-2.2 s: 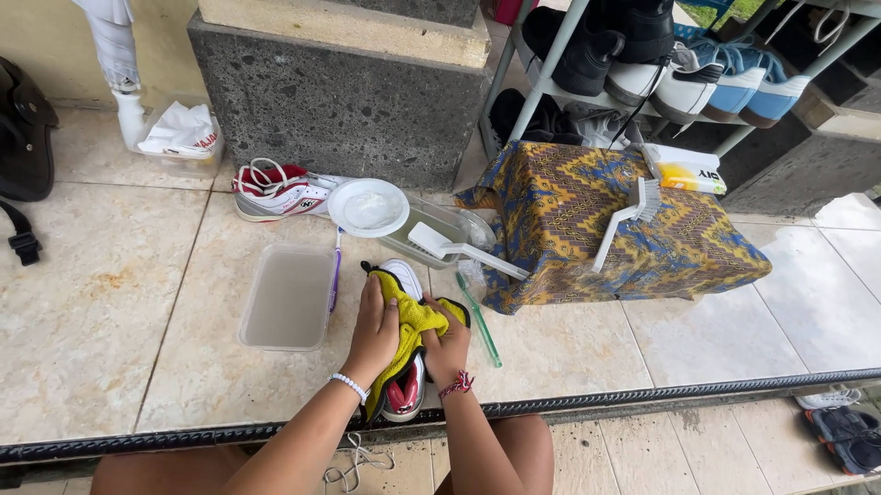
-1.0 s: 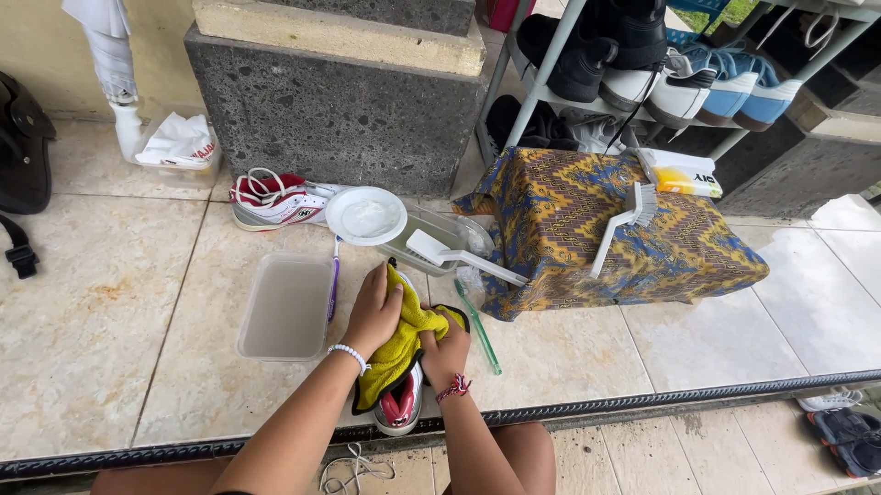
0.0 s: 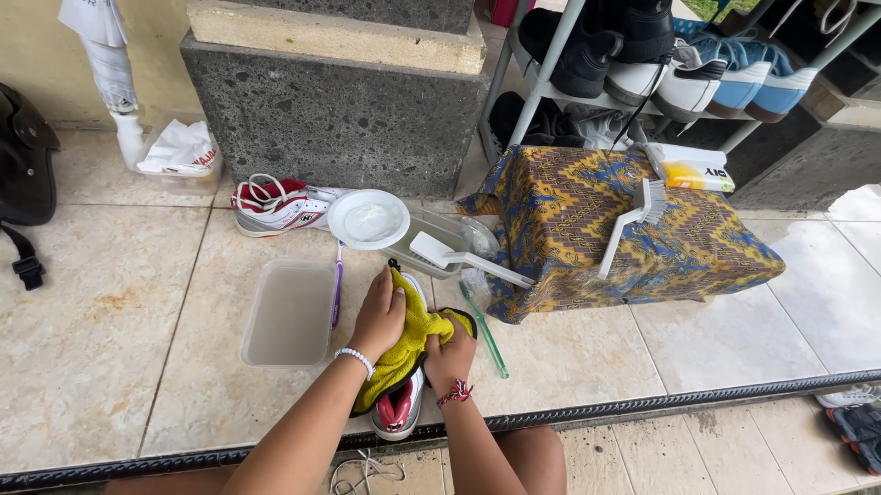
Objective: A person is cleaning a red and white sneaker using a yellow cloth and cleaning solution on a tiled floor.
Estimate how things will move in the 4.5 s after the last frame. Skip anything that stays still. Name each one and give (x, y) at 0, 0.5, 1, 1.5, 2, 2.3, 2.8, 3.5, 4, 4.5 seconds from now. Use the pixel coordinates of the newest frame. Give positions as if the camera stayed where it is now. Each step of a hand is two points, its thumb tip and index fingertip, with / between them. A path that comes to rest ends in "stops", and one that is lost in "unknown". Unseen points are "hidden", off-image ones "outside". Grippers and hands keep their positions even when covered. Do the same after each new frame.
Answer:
left hand: (401, 290)/(388, 268) (403, 326)/(381, 298) (399, 297)/(386, 275) (405, 312)/(389, 287) (402, 312)/(384, 287) (404, 303)/(390, 280) (408, 296)/(399, 270) (403, 293)/(392, 267) (403, 328)/(379, 299) (402, 290)/(392, 265)

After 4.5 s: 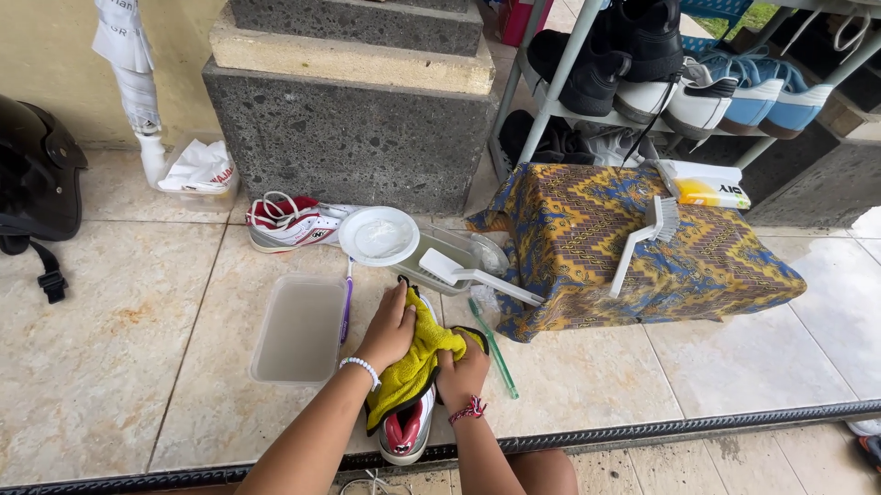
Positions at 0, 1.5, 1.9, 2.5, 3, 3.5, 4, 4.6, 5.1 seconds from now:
left hand: (412, 306)/(402, 281) (412, 348)/(397, 316) (414, 312)/(402, 285) (414, 308)/(409, 287) (416, 320)/(409, 299) (416, 335)/(403, 310) (414, 304)/(416, 294) (416, 304)/(406, 283) (410, 308)/(406, 298)

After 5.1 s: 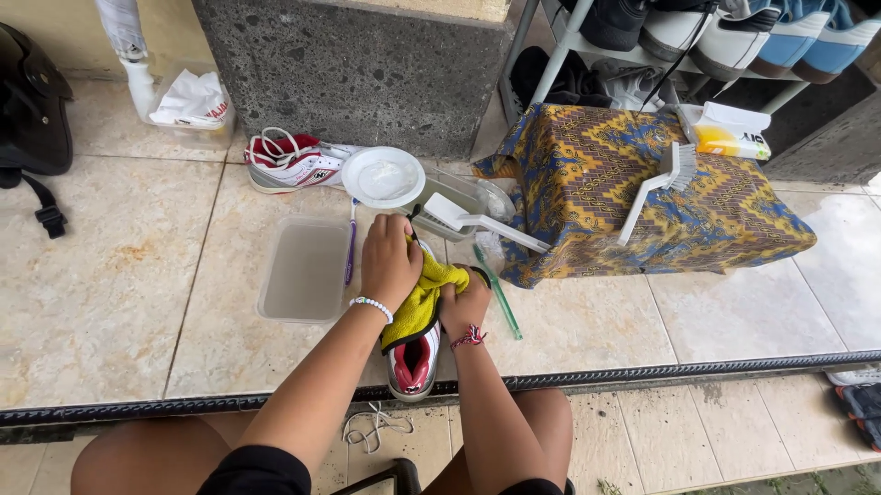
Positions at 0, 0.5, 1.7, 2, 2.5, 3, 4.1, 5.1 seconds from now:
yellow cloth with black trim: (424, 290) (424, 290) (426, 271) (432, 283) stops
right hand: (451, 280)/(447, 272) (450, 280)/(446, 269) (451, 221)/(437, 217) (474, 277)/(461, 273) (440, 273)/(438, 246) (426, 289)/(426, 266) (434, 280)/(434, 264) (434, 276)/(440, 263)

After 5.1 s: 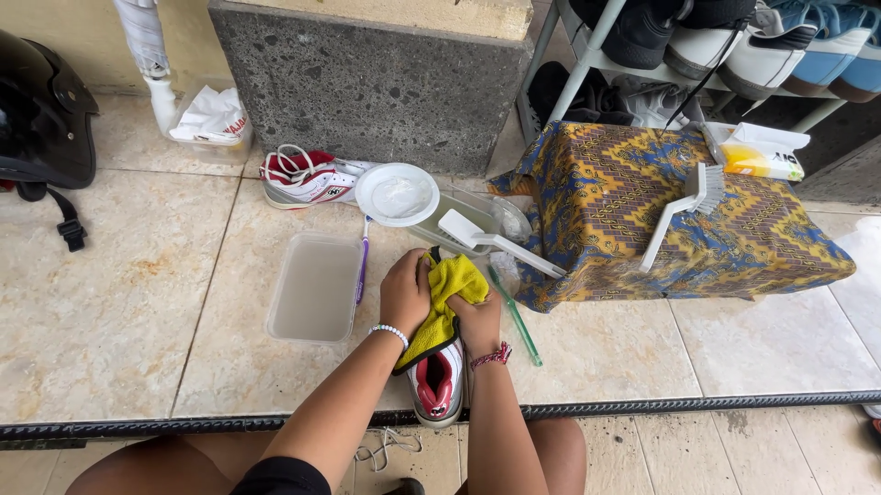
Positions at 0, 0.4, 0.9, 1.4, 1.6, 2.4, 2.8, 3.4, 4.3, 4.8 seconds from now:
right hand: (447, 296)/(454, 282) (451, 292)/(454, 276) (454, 288)/(457, 275) (450, 296)/(453, 288) (431, 300)/(437, 278) (458, 299)/(466, 295) (447, 328)/(439, 297) (437, 314)/(451, 282) (445, 314)/(450, 298) (445, 308)/(451, 296)

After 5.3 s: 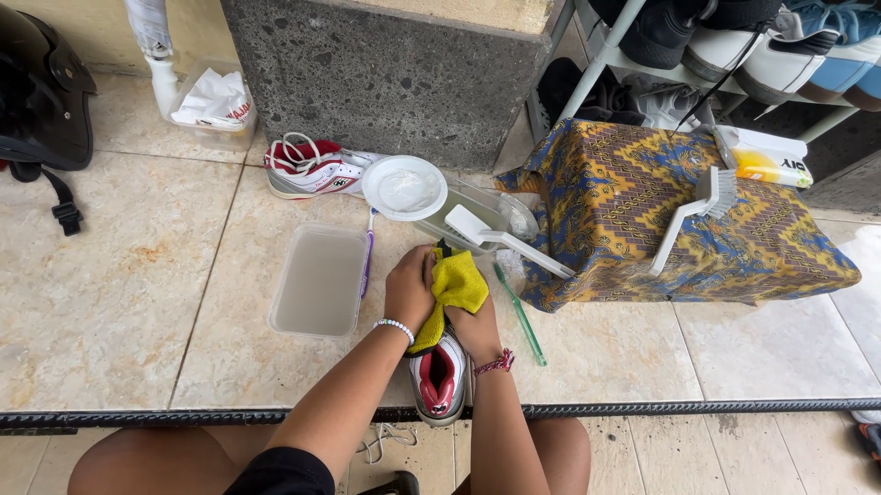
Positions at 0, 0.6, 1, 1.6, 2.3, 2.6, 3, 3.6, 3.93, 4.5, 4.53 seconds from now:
left hand: (430, 252)/(435, 256) (431, 252)/(436, 254) (429, 254)/(430, 250) (427, 252)/(429, 242) (425, 251)/(415, 262) (426, 249)/(420, 251) (426, 250)/(431, 247) (427, 248)/(430, 255) stops

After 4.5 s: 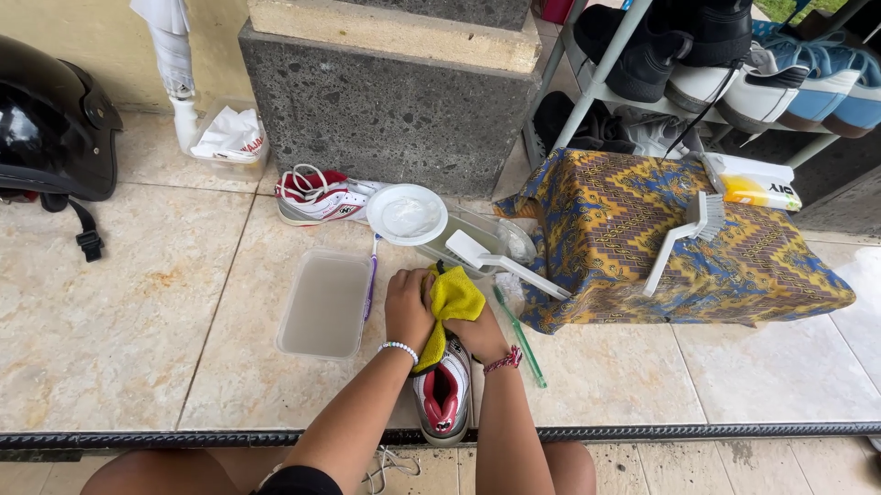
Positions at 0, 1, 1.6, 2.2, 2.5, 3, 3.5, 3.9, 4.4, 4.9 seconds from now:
left hand: (428, 275)/(429, 283) (430, 276)/(429, 284) (433, 275)/(435, 276) (433, 275)/(432, 281) (431, 274)/(432, 276) (418, 304)/(419, 285) (433, 282)/(433, 270) (434, 291)/(432, 276) (426, 298)/(429, 280) (427, 294)/(432, 274)
right hand: (438, 318)/(444, 295) (447, 320)/(452, 304) (442, 326)/(451, 307) (453, 325)/(458, 314) (445, 314)/(454, 299) (453, 316)/(468, 303) (442, 321)/(452, 298) stops

